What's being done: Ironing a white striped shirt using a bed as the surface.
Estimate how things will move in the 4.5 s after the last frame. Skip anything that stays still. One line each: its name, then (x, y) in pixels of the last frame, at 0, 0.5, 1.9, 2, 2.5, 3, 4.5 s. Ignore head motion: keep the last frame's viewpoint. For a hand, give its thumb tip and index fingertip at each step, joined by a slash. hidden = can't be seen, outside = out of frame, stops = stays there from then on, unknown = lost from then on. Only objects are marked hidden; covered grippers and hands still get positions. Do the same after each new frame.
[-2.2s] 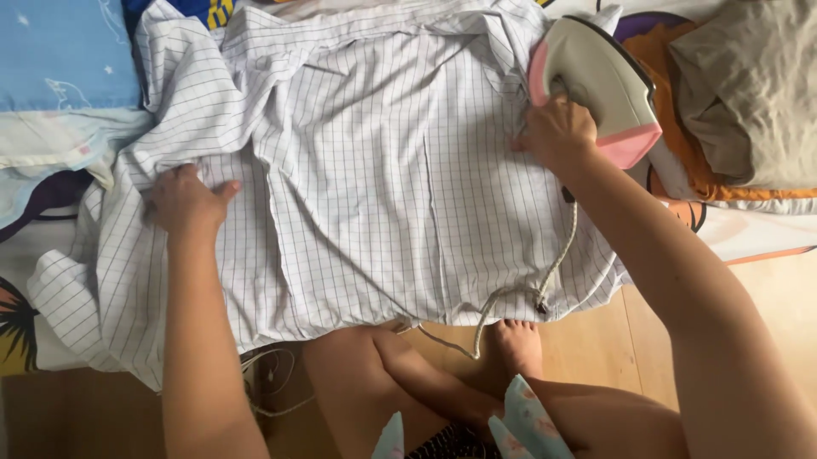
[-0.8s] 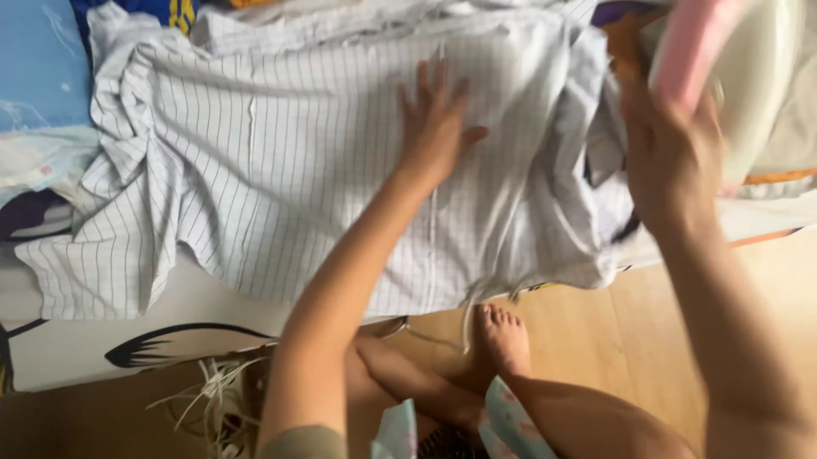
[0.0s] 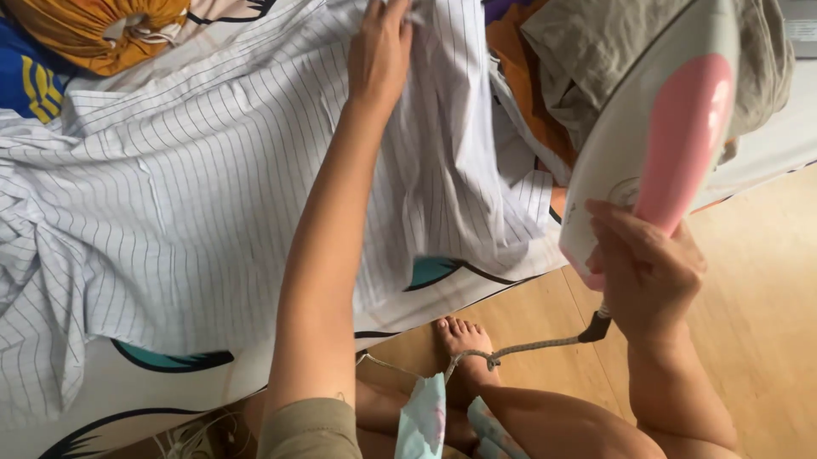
white striped shirt: (255, 191) (271, 194) (255, 170) (247, 163) (252, 164) (263, 173) (235, 229)
pink and white iron: (657, 147) (723, 185) (277, 252) (235, 256) (218, 248) (145, 259) (94, 336)
left hand: (409, 33)/(407, 17) (489, 239)/(495, 209) (53, 313)/(9, 338) (25, 325)/outside outside (19, 359)/(22, 345) outside
right hand: (602, 224)/(594, 210) (729, 224)/(717, 214) (273, 245)/(268, 216) (225, 251)/(224, 224) (204, 241)/(216, 212) (127, 255)/(134, 227) (87, 331)/(98, 303)

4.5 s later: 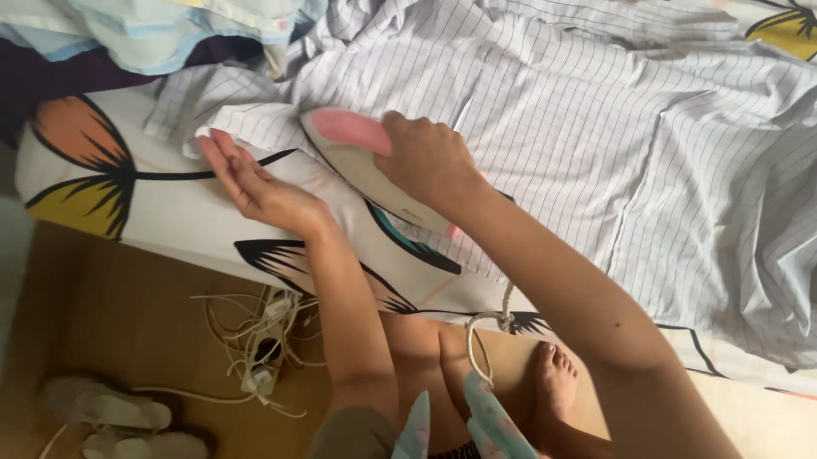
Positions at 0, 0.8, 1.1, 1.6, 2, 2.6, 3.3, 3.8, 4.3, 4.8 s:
white striped shirt: (543, 159) (549, 148) (551, 129) (527, 148) (534, 145) (529, 146) (519, 171) (534, 147) (524, 132) (555, 139)
pink and white iron: (380, 166) (404, 142) (423, 125) (626, 189) (550, 263) (533, 262) (569, 150) (594, 243) (656, 303) (750, 328)
left hand: (236, 164)/(205, 139) (257, 160)/(249, 144) (308, 130)/(267, 120) (373, 130)/(292, 112) (347, 119)/(312, 113) (342, 116)/(315, 123) (331, 105)/(318, 121) (337, 107)/(323, 113) (399, 176)/(371, 153) (437, 184)/(423, 176)
right hand: (384, 158)/(400, 141) (402, 121)/(421, 113) (430, 98)/(446, 83) (631, 175)/(645, 163) (548, 268)/(557, 240) (531, 270)/(542, 243) (578, 135)/(593, 125) (593, 231)/(602, 219) (671, 306)/(674, 294) (770, 321)/(756, 295)

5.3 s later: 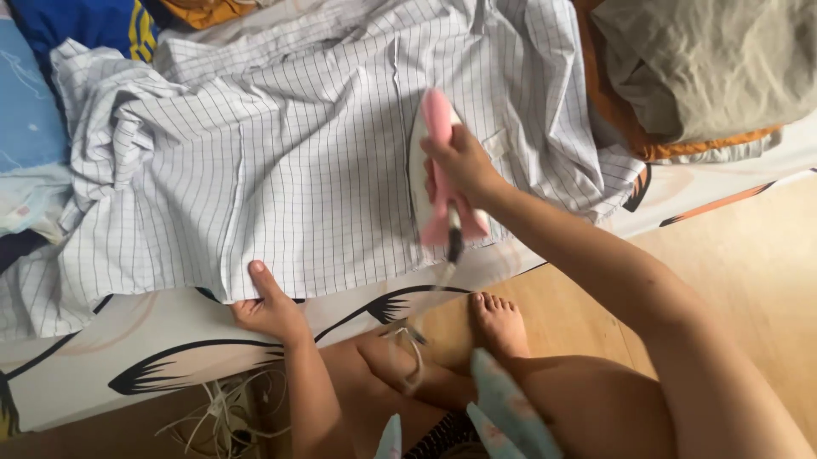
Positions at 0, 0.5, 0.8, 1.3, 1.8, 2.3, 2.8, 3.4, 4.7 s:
white striped shirt: (325, 166) (321, 162) (320, 158) (319, 155) (317, 159) (321, 153) (317, 151) (331, 186) (252, 249)
pink and white iron: (443, 172) (448, 265) (438, 176) (501, 213) (491, 142) (462, 253) (426, 127) (498, 193) (570, 157)
left hand: (253, 264)/(265, 290) (239, 270)/(266, 295) (238, 267)/(263, 292) (302, 254)/(263, 257) (307, 253)/(270, 257) (302, 254)/(270, 254) (299, 250)/(279, 249) (134, 372)/(127, 345) (424, 318)/(421, 289)
right hand: (425, 142)/(435, 146) (425, 240)/(432, 242) (412, 144)/(422, 156) (478, 185)/(488, 191) (475, 105)/(484, 111) (451, 227)/(451, 225) (406, 97)/(414, 106) (503, 191)/(493, 175) (392, 212)/(393, 183)

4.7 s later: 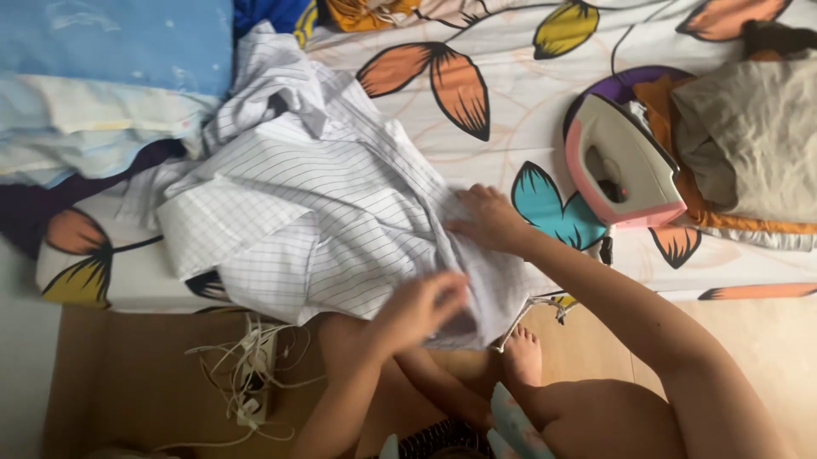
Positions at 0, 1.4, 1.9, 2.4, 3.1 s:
white striped shirt: (338, 210) (454, 210) hidden (316, 210) (351, 190)
left hand: (469, 302)/(469, 281) (295, 240)/(297, 161) unknown

